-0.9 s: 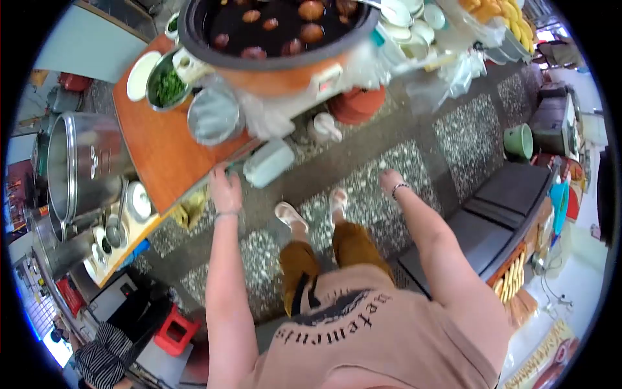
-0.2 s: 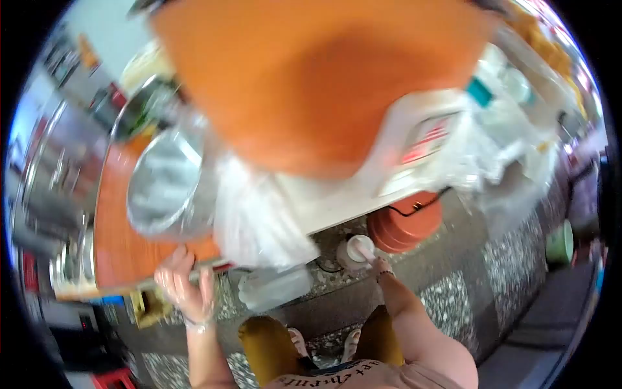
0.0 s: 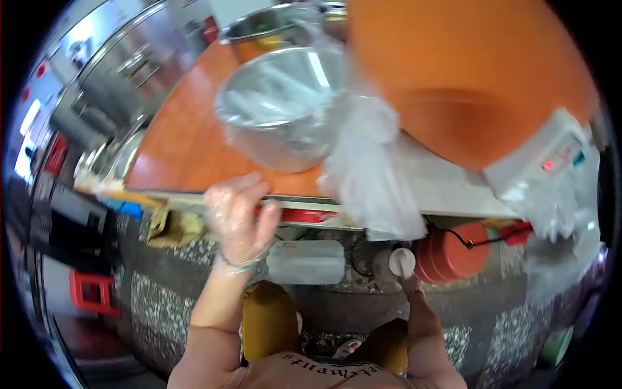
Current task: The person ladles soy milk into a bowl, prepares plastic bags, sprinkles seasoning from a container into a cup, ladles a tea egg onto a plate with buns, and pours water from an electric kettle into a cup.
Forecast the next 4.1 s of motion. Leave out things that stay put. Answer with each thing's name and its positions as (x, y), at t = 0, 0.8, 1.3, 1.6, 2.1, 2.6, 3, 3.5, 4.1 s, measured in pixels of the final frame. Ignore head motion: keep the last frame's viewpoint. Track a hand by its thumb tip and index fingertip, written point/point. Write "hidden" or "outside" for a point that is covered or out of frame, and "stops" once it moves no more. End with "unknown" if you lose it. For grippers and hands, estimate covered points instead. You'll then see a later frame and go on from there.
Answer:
white electric kettle: (395, 265) (364, 350) hidden hidden hidden hidden hidden hidden hidden
left hand: (272, 202)/(264, 189) (166, 296)/(151, 260) unknown
right hand: (400, 279)/(407, 274) (418, 339)/(429, 333) unknown

